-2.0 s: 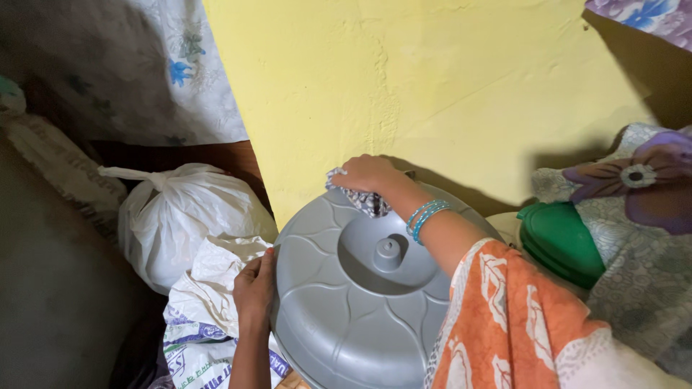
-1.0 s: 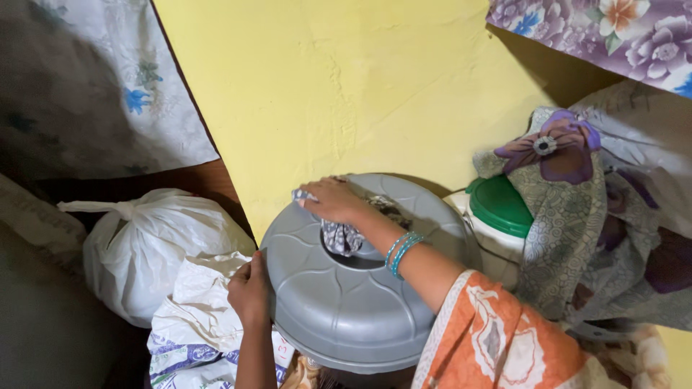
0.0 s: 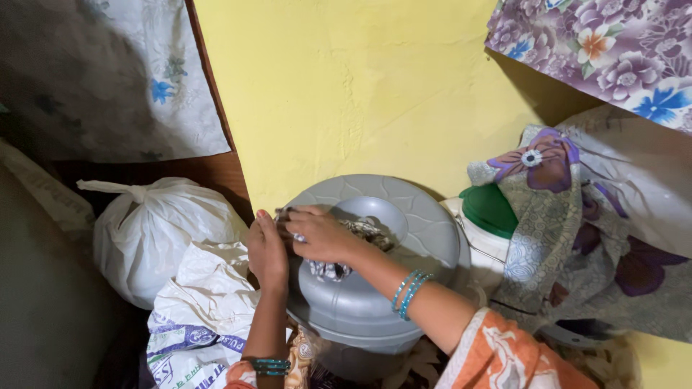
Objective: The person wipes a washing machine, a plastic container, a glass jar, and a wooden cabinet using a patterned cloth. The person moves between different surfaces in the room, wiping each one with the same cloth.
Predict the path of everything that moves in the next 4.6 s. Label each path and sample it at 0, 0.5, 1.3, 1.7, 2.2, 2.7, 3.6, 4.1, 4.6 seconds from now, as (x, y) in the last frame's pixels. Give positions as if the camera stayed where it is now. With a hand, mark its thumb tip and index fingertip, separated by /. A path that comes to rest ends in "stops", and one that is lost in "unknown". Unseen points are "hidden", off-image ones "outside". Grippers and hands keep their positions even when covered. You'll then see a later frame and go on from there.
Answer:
blue-grey and white patterned cloth: (337, 254) (345, 245) (412, 232) (359, 257) (421, 254) (430, 239) (438, 256) (413, 219) (443, 233)
left hand: (261, 214)/(278, 228) (268, 216)/(285, 218) (282, 220)/(257, 219) (269, 221)/(258, 221) (294, 215)/(265, 212) (298, 217)/(260, 214) (304, 205)/(271, 202) (306, 205)/(275, 201) (333, 224)/(285, 213)
right hand: (291, 245)/(282, 230) (319, 229)/(308, 213) (398, 205)/(400, 191) (315, 298)/(317, 291) (371, 279)/(363, 273) (418, 235)/(410, 228) (418, 228)/(408, 223) (398, 195)/(430, 171) (434, 205)/(449, 194)

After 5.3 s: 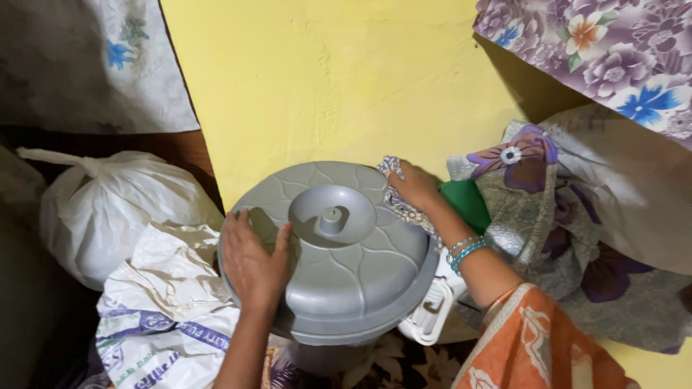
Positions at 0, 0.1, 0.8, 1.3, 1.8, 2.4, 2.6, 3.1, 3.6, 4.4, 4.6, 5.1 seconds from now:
blue-grey and white patterned cloth: (401, 200) (389, 200) (356, 205) (267, 195) (318, 199) (351, 213) (332, 238) (326, 219) (280, 202) (194, 267) (244, 269) (264, 279)
left hand: (289, 226)/(241, 210) (277, 222)/(229, 208) (242, 207)/(205, 195) (226, 197)/(185, 183) (239, 200)/(201, 186) (237, 191)/(207, 182) (232, 189)/(204, 181) (219, 207)/(210, 200) (160, 202)/(192, 197) (109, 204)/(166, 203) (128, 213)/(179, 217) (159, 250)/(189, 253)
right hand: (389, 175)/(402, 166) (376, 174)/(390, 155) (337, 188)/(344, 173) (252, 201)/(231, 186) (303, 177)/(296, 169) (348, 202)/(347, 190) (322, 220)/(319, 207) (315, 182)/(316, 166) (221, 210)/(225, 208) (135, 254)/(143, 222) (174, 292)/(180, 278) (218, 315)/(201, 299)

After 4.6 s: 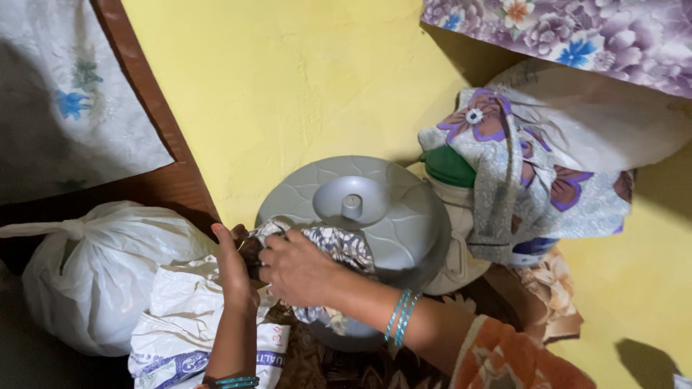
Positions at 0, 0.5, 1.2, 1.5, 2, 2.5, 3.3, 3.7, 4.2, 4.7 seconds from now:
blue-grey and white patterned cloth: (330, 257) (358, 257) (362, 314) (371, 348) (332, 320) (295, 308) (295, 303) (319, 330) (352, 326) (393, 274)
left hand: (215, 229)/(247, 230) (251, 256)/(266, 260) (332, 325)/(314, 307) (357, 343)/(320, 319) (360, 317)/(307, 332) (318, 308)/(285, 298) (288, 297)/(267, 282) (310, 325)/(291, 326) (352, 315)/(335, 330) (384, 270)/(370, 262)
right hand: (277, 289)/(275, 278) (329, 295)/(308, 286) (353, 334)/(329, 323) (374, 375)/(322, 321) (375, 285)/(354, 259) (351, 287)/(338, 259) (352, 285)/(338, 258) (357, 279)/(343, 252) (361, 283)/(346, 261) (413, 300)/(399, 264)

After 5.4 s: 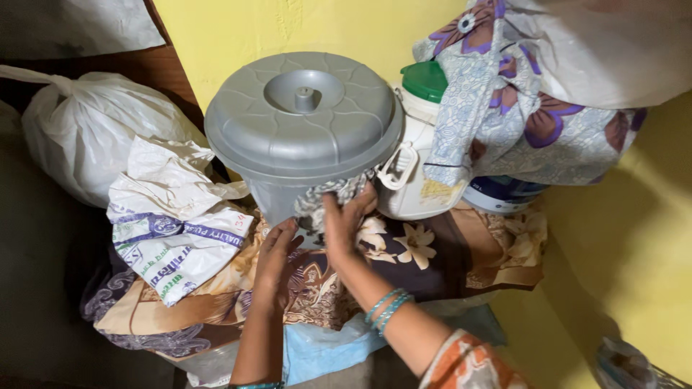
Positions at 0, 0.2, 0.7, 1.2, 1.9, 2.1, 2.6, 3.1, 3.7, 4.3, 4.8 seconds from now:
blue-grey and white patterned cloth: (330, 201) (300, 210) (336, 215) (335, 218) (357, 234) (347, 238) (348, 248) (286, 250) (243, 223) (237, 259) (321, 229)
left hand: (292, 225)/(298, 220) (269, 235)/(276, 235) (269, 238)/(273, 235) (268, 247)/(277, 247) (271, 261)/(280, 261) (272, 264)/(277, 265) (264, 273)/(272, 271) (252, 279)/(260, 276) (220, 286)/(237, 285) (207, 260)/(223, 264) (228, 207)/(267, 205)
right hand: (326, 194)/(372, 180) (293, 223)/(315, 189) (344, 221)/(368, 193) (341, 218)/(371, 189) (365, 225)/(372, 220) (353, 228)/(362, 219) (354, 239)/(360, 229) (295, 242)/(293, 237) (272, 250)/(250, 205) (271, 249)/(224, 228) (350, 174)/(322, 124)

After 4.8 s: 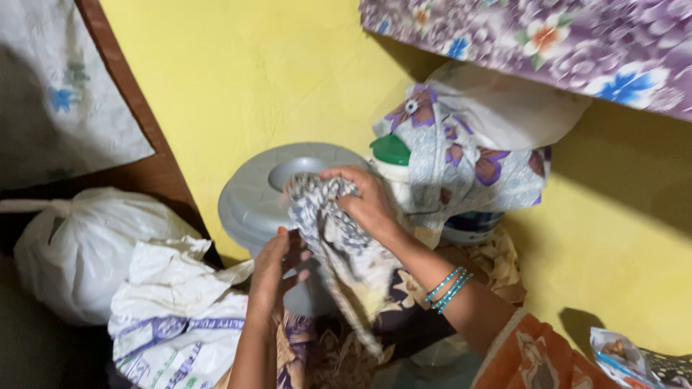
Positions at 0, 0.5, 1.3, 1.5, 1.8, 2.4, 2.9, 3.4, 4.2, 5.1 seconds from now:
blue-grey and white patterned cloth: (335, 238) (364, 189) (505, 90) (578, 39) outside outside outside outside (511, 59) (413, 161)
tall clear jar with white contents: hidden outside outside outside outside outside outside outside outside (374, 93)
left hand: (281, 230)/(297, 235) (345, 199)/(339, 191) (486, 93)/(483, 72) (507, 67)/(501, 50) (555, 35)/(534, 24) outside outside outside outside (374, 121)/(333, 91)
right hand: (348, 203)/(329, 178) (377, 142)/(354, 106) (506, 75)/(515, 32) (575, 21)/outside outside outside outside outside (503, 40)/(473, 58) (405, 158)/(398, 161)

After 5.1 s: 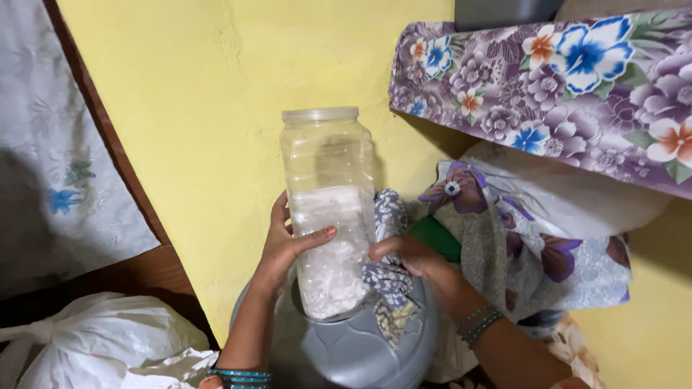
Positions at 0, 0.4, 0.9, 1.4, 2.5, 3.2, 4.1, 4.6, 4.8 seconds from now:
blue-grey and white patterned cloth: (389, 254) (394, 252) (400, 169) (448, 171) (535, 222) (544, 264) (517, 230) (509, 236) (505, 266)
tall clear jar with white contents: (329, 212) (339, 241) (392, 271) (473, 284) outside outside outside outside outside
left hand: (334, 235)/(291, 194) (334, 255)/(285, 217) (357, 180)/(275, 151) (416, 178)/(335, 131) (519, 260)/(472, 158) (499, 258)/(463, 173) (481, 254)/(435, 178) (479, 248)/(423, 177) (491, 261)/(419, 173)
right hand: (380, 252)/(373, 254) (386, 242)/(382, 241) (383, 156)/(377, 157) (474, 128)/(442, 136) (476, 256)/(442, 199) (517, 250)/(484, 200) (477, 205)/(461, 162) (458, 209)/(451, 165) (467, 259)/(449, 210)

